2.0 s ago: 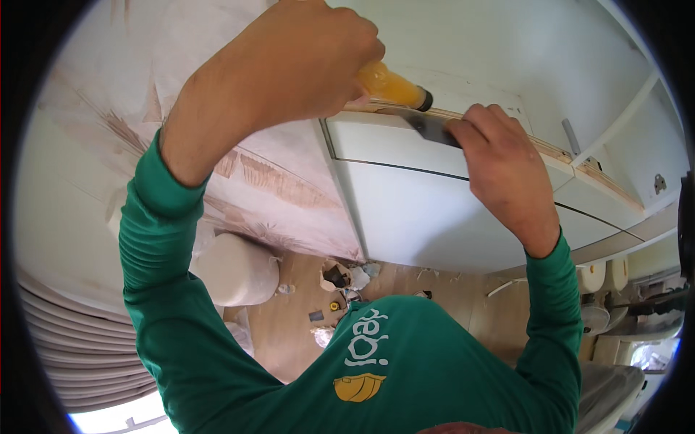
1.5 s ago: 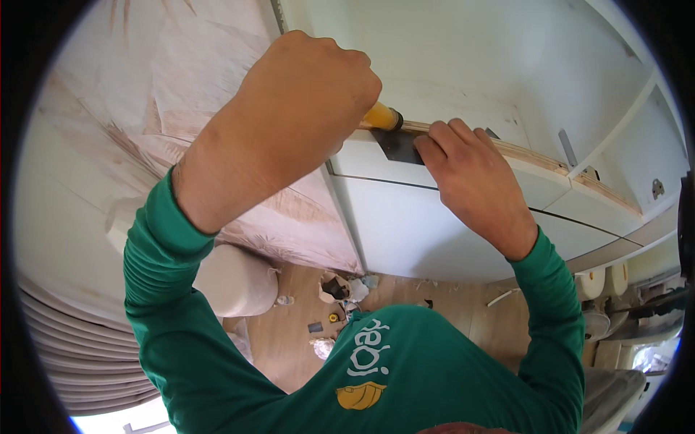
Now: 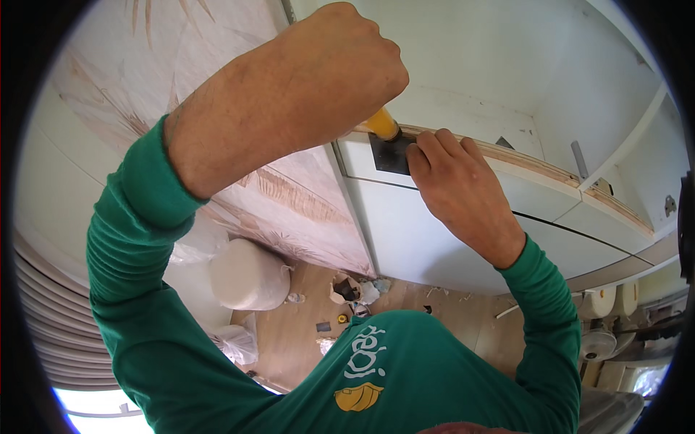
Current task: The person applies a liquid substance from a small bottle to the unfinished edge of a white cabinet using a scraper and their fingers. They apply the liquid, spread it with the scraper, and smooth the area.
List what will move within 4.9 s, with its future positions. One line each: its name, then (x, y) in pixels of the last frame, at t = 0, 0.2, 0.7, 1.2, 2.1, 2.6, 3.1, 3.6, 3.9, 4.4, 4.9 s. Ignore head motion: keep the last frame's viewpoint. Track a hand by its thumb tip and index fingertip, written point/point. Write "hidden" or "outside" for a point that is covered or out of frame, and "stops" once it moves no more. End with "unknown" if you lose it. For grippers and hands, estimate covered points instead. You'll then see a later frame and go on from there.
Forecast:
small yellow glue bottle with black cap: (378, 119) (373, 114) (348, 96) (334, 133) (312, 174) (335, 122) (353, 130) (355, 137) (352, 140) (344, 142) (322, 107)
flat dark metal scraper: (395, 154) (395, 154) (394, 152) (394, 156) (394, 159) (382, 155) (382, 153) (385, 148) stops
left hand: (357, 99)/(342, 89) (348, 94)/(334, 86) (308, 97)/(317, 75) (311, 152)/(308, 122) (303, 199)/(289, 161) (291, 125)/(307, 100) (318, 122)/(313, 117) (313, 127)/(312, 132) (305, 123)/(303, 127) (300, 123)/(290, 127) (289, 125)/(299, 93)
right hand: (430, 172)/(428, 161) (430, 171)/(428, 160) (429, 170)/(428, 161) (429, 171)/(425, 161) (429, 176)/(424, 162) (419, 168)/(421, 166) (420, 167)/(417, 162) (423, 161)/(420, 158) stops

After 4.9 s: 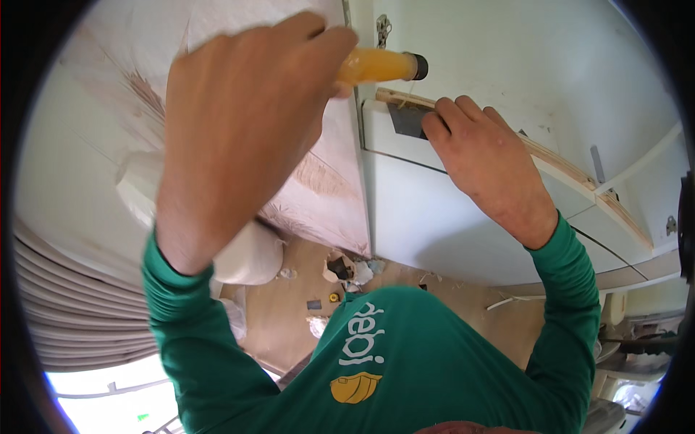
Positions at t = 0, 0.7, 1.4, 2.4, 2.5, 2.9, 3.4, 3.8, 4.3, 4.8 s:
small yellow glue bottle with black cap: (364, 65) (324, 149) (203, 68) (294, 201) (308, 204) (301, 208) (318, 222) (331, 219) (336, 218) (343, 216)
flat dark metal scraper: (410, 120) (422, 123) (427, 98) (436, 87) (436, 97) (430, 84) (434, 95) (422, 86) (417, 82) (423, 87)
left hand: (323, 80)/(341, 46) (329, 186)/(301, 136) (200, 125)/(215, 61) (299, 244)/(293, 180) (308, 246)/(302, 182) (305, 247)/(301, 189) (321, 257)/(316, 199) (334, 251)/(325, 202) (337, 251)/(326, 202) (349, 246)/(331, 199)
right hand: (449, 140)/(446, 133) (456, 144)/(450, 134) (459, 109)/(458, 100) (455, 91)/(459, 72) (456, 97)/(457, 78) (453, 84)/(444, 60) (450, 99)/(456, 84) (444, 90)/(447, 73) (439, 85)/(443, 66) (444, 92)/(447, 75)

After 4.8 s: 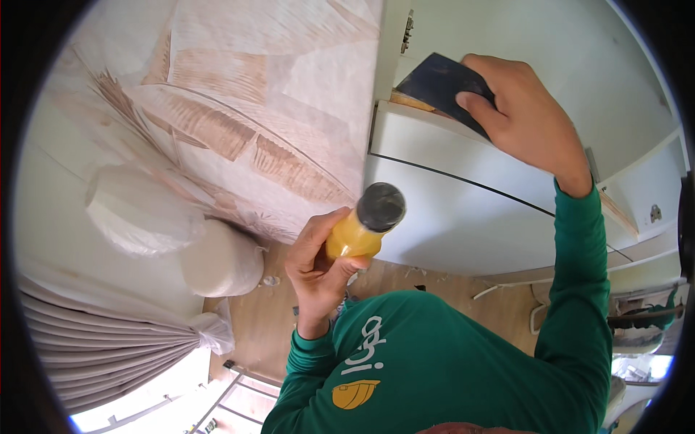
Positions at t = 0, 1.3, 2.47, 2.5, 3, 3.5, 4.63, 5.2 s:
small yellow glue bottle with black cap: (359, 229) (386, 47) (366, 43) (366, 43) (364, 41) (361, 42) (365, 51) (361, 80)
flat dark metal scraper: (446, 91) (469, 123) (466, 109) (466, 109) (463, 109) (464, 109) (500, 111) (505, 93)
left hand: (370, 261)/(344, 210) (320, 37)/(391, 1) (309, 23)/outside (309, 23)/(377, 0) (311, 25)/(377, 1) (308, 22)/outside (291, 33)/outside (292, 73)/(344, 25)
right hand: (470, 98)/(471, 81) (494, 150)/(486, 124) (482, 136)/(479, 113) (482, 136)/(479, 112) (478, 137)/(475, 114) (480, 136)/(478, 116) (520, 133)/(521, 109) (530, 121)/(529, 97)

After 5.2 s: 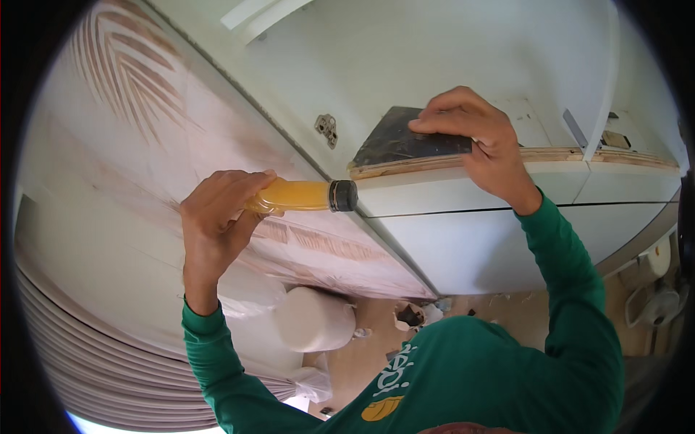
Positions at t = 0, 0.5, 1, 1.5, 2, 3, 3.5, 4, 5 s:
small yellow glue bottle with black cap: (295, 196) (274, 278) (306, 278) (303, 282) (309, 286) (315, 285) (320, 285) (347, 276) (372, 189)
flat dark metal scraper: (404, 139) (399, 174) (388, 164) (387, 156) (385, 160) (407, 161) (408, 158) (432, 146) (481, 171)
left hand: (261, 208)/(266, 178) (281, 279)/(265, 269) (314, 282)/(296, 270) (310, 287)/(294, 277) (316, 292)/(301, 280) (322, 291)/(307, 279) (329, 292)/(313, 277) (357, 286)/(336, 259) (338, 198)/(348, 172)
right hand: (454, 140)/(416, 132) (440, 182)/(413, 166) (398, 164)/(406, 150) (395, 153)/(401, 139) (397, 158)/(405, 147) (423, 160)/(430, 151) (426, 159)/(432, 150) (455, 153)/(458, 142) (516, 189)/(496, 171)

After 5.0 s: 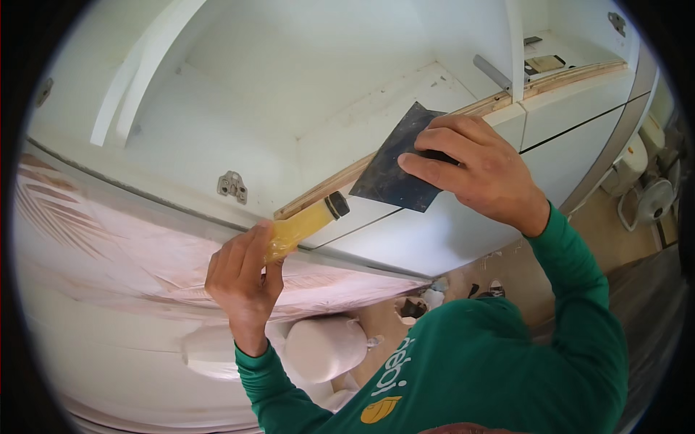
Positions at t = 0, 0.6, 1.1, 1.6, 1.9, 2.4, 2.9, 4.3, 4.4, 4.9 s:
small yellow glue bottle with black cap: (298, 227) (287, 211) (285, 212) (280, 195) (279, 203) (283, 203) (280, 222) (307, 261) (302, 281) (283, 333)
flat dark metal scraper: (399, 166) (389, 154) (394, 156) (401, 153) (398, 146) (389, 145) (397, 161) (395, 154) (401, 154) (380, 190)
left hand: (270, 248)/(265, 222) (272, 232)/(258, 216) (272, 234)/(258, 215) (258, 228)/(247, 194) (254, 229)/(248, 202) (254, 230)/(249, 204) (252, 246)/(245, 215) (271, 271)/(270, 249) (275, 291)/(269, 273) (291, 334)/(273, 313)
right hand: (447, 167)/(413, 160) (426, 166)/(402, 153) (431, 164)/(409, 152) (438, 160)/(420, 150) (433, 155)/(417, 145) (418, 150)/(401, 145) (427, 140)/(405, 152) (451, 128)/(405, 134) (457, 144)/(412, 143) (424, 195)/(401, 182)

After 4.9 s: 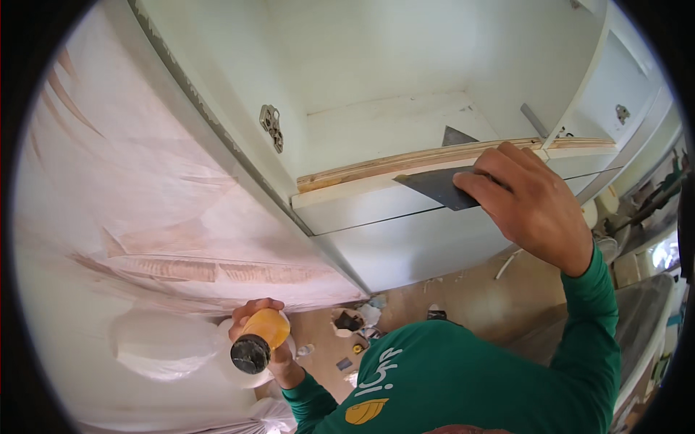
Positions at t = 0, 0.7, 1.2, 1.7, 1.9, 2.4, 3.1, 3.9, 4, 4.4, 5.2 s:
small yellow glue bottle with black cap: (262, 336) (254, 327) (261, 334) (266, 334) (261, 335) (262, 335) (271, 328) (278, 332) (281, 330) (301, 326) (303, 318)
flat dark metal scraper: (444, 186) (453, 164) (438, 165) (442, 158) (453, 160) (446, 152) (478, 128) (480, 154) (475, 150) (471, 155) (448, 145)
left hand: (274, 339)/(247, 309) (262, 332)/(246, 305) (269, 344)/(250, 312) (275, 343)/(257, 312) (270, 348)/(256, 316) (272, 347)/(257, 314) (279, 342)/(269, 305) (287, 343)/(272, 308) (290, 340)/(276, 307) (309, 338)/(293, 300) (305, 342)/(285, 303)
right hand: (487, 200)/(473, 183) (483, 168)/(477, 160) (486, 175)/(473, 166) (490, 157)/(482, 151) (487, 169)/(482, 162) (491, 172)/(483, 162) (500, 127)/(502, 112) (509, 155)/(509, 144) (505, 149)/(504, 137) (499, 156)/(503, 148) (477, 144)/(476, 130)

